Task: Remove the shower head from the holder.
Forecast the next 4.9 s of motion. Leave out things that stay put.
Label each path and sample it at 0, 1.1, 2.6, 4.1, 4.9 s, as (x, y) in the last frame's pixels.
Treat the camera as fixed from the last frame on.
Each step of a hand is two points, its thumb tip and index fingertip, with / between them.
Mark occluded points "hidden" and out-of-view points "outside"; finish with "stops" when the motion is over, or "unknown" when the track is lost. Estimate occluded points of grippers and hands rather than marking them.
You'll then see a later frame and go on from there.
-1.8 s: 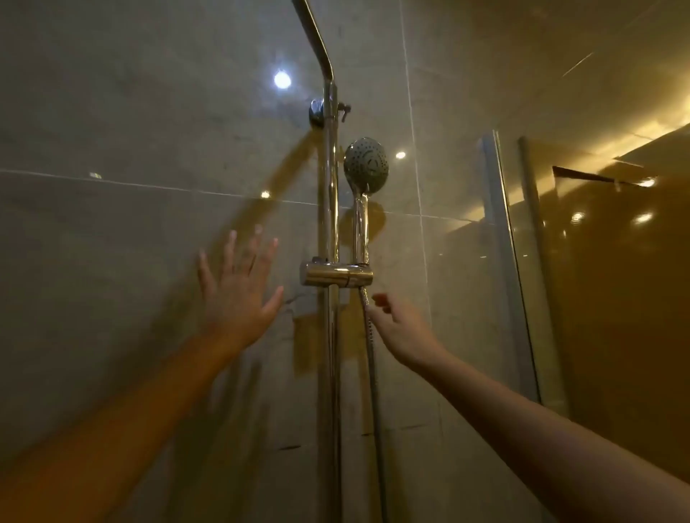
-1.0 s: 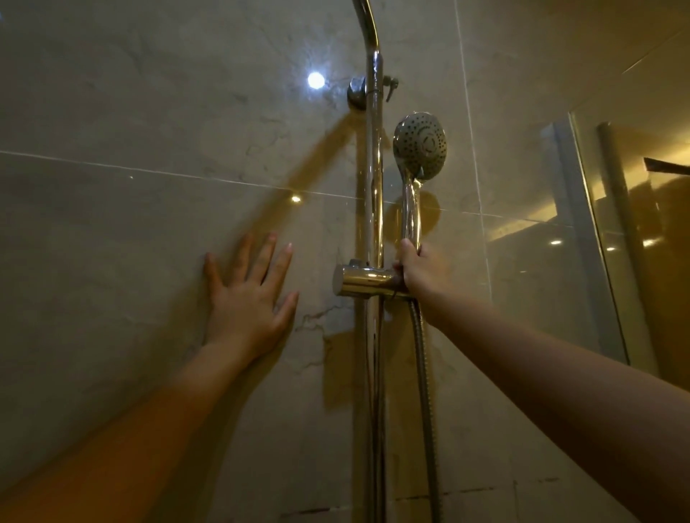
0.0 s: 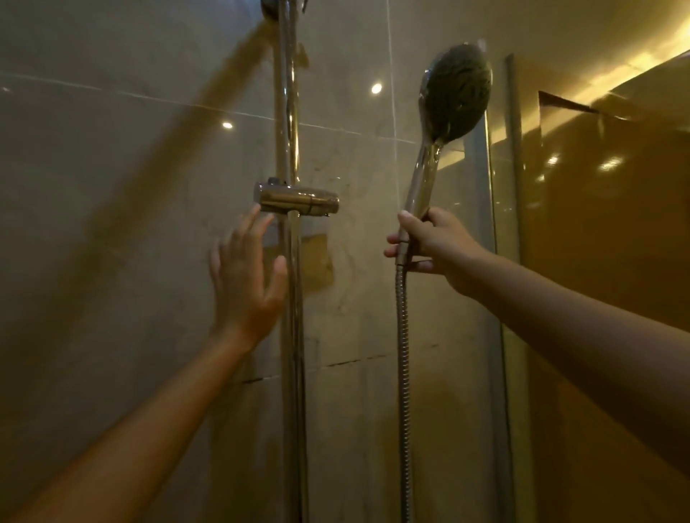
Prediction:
chrome handheld shower head: (437, 138) (600, 402) (601, 409) (582, 419) (584, 405)
flexible metal shower hose: (404, 394) outside outside outside outside
left hand: (282, 255)/(272, 214) outside outside outside outside
right hand: (399, 211)/(398, 220) (523, 452)/(526, 452) (576, 475)/(574, 456) (568, 467)/(561, 444) (548, 473)/(537, 460)

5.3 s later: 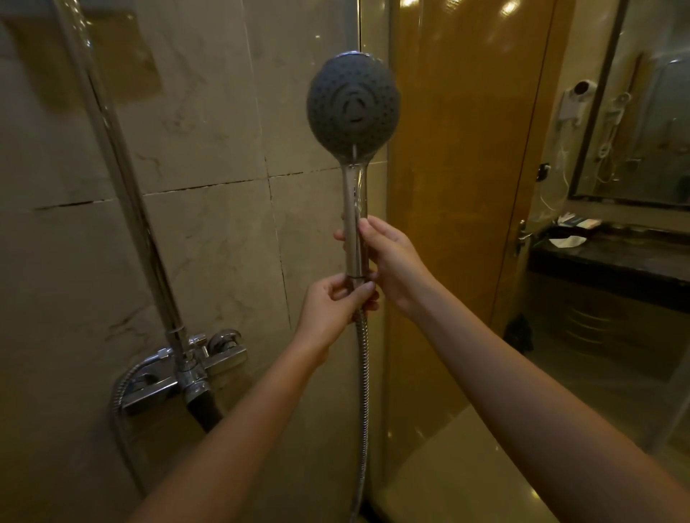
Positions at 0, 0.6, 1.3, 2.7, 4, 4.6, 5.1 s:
chrome handheld shower head: (355, 156) (363, 158) (355, 168) (360, 153) (372, 140) (378, 139) (390, 139)
right hand: (360, 221)/(341, 222) (329, 241)/(351, 215) (348, 231)/(351, 219) (332, 222)/(355, 206) (339, 196)/(348, 196) (352, 184)/(346, 201) (354, 191)/(367, 190)

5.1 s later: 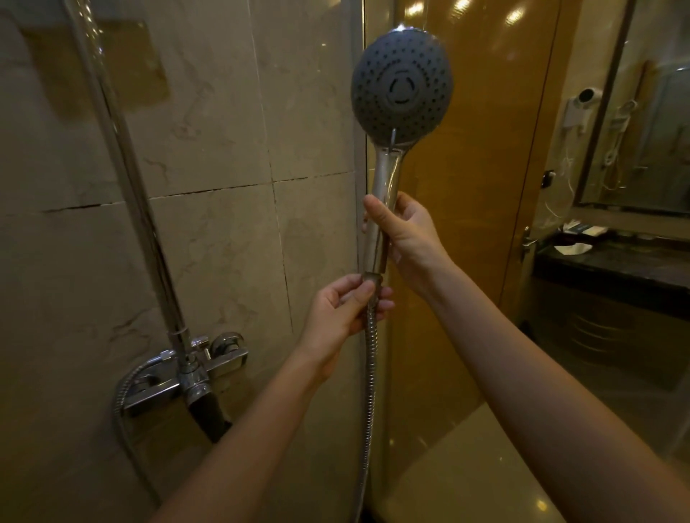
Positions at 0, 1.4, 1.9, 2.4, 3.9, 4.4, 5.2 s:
chrome handheld shower head: (392, 146) (377, 150) (402, 167) (329, 180) outside outside (250, 59)
flexible metal shower hose: (369, 421) (369, 425) (343, 401) (318, 346) (197, 186) (205, 190) (204, 252)
left hand: (375, 286)/(384, 280) (376, 293)/(390, 286) (349, 273)/(357, 263) (296, 197)/(300, 189) (80, 143)/(48, 99) (79, 146)/(44, 89) (82, 136)/(47, 88)
right hand: (356, 197)/(370, 196) (350, 199)/(355, 195) (361, 213)/(376, 214) (295, 221)/(298, 205) outside outside (216, 100)/(225, 102)

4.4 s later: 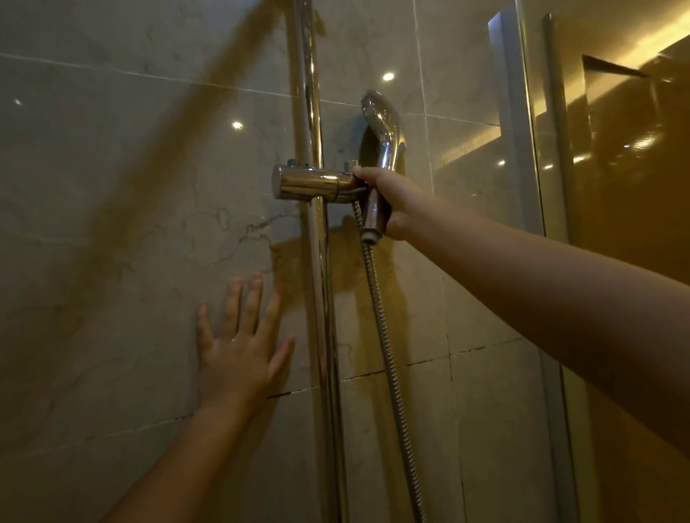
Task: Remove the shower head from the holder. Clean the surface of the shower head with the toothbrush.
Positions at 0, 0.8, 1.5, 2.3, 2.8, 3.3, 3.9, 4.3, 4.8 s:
chrome handheld shower head: (388, 151) (479, 256) outside hidden outside outside outside outside outside
flexible metal shower hose: (392, 377) outside stops
left hand: (286, 334)/(271, 286) (295, 329)/(276, 288) outside unknown
right hand: (351, 173)/(348, 188) (436, 296)/(445, 298) outside outside outside outside outside outside outside

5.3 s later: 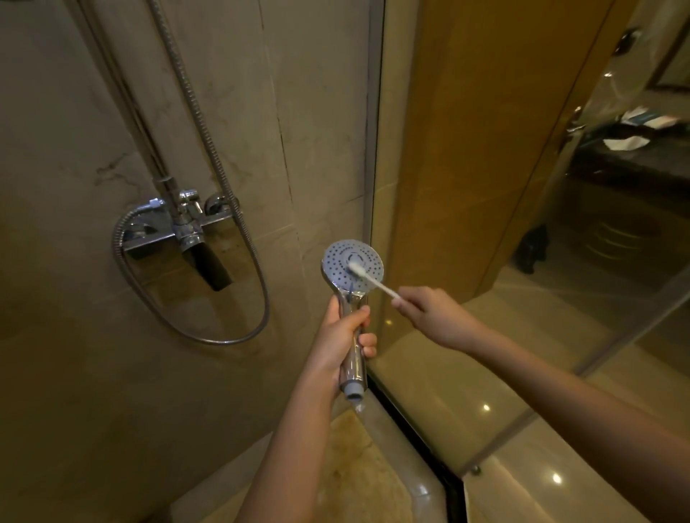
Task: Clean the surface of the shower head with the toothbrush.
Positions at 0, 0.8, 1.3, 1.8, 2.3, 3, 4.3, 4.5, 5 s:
chrome handheld shower head: (351, 295) (317, 287) (311, 289) (311, 290) (314, 287) (313, 293) (302, 282) stops
white toothbrush: (384, 287) (359, 273) (354, 272) (358, 272) (366, 265) (348, 268) (361, 271) (347, 281) (345, 272)
left hand: (370, 309)/(366, 289) (335, 306)/(330, 279) (332, 306)/(327, 278) (333, 310)/(320, 270) (333, 308)/(321, 268) (332, 314)/(323, 276) (315, 291)/(315, 270) (316, 288)/(319, 273) (308, 285)/(316, 275)
right hand: (394, 299)/(408, 315) (363, 286)/(368, 301) (356, 284)/(361, 299) (362, 285)/(368, 300) (365, 277)/(370, 293) (348, 277)/(357, 290) (362, 282)/(368, 300) (352, 286)/(358, 303) (350, 276)/(366, 302)

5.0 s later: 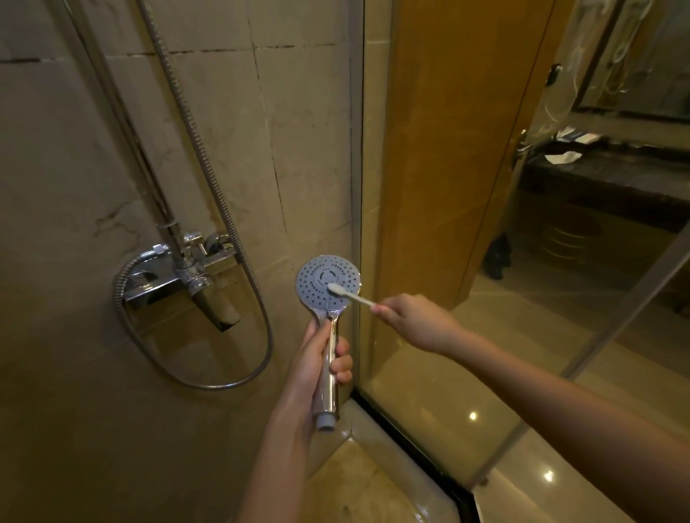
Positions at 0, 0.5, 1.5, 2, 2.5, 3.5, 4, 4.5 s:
chrome handheld shower head: (328, 315) (325, 317) (328, 316) (335, 327) (347, 325) (338, 319) (342, 324) (346, 329)
white toothbrush: (362, 300) (368, 295) (370, 293) (381, 297) (383, 292) (371, 298) stops
left hand: (332, 316)/(340, 306) (331, 318)/(337, 313) (335, 319)/(340, 310) (344, 332)/(345, 319) (361, 336)/(357, 309) (356, 331)/(350, 298) (360, 338)/(353, 304) (364, 344)/(353, 304)
right hand: (369, 303)/(387, 326) (374, 299)/(393, 314) (377, 296)/(398, 313) (386, 299)/(408, 318) (384, 296)/(406, 320) (377, 300)/(401, 320) (374, 303)/(400, 326) (372, 300)/(393, 323)

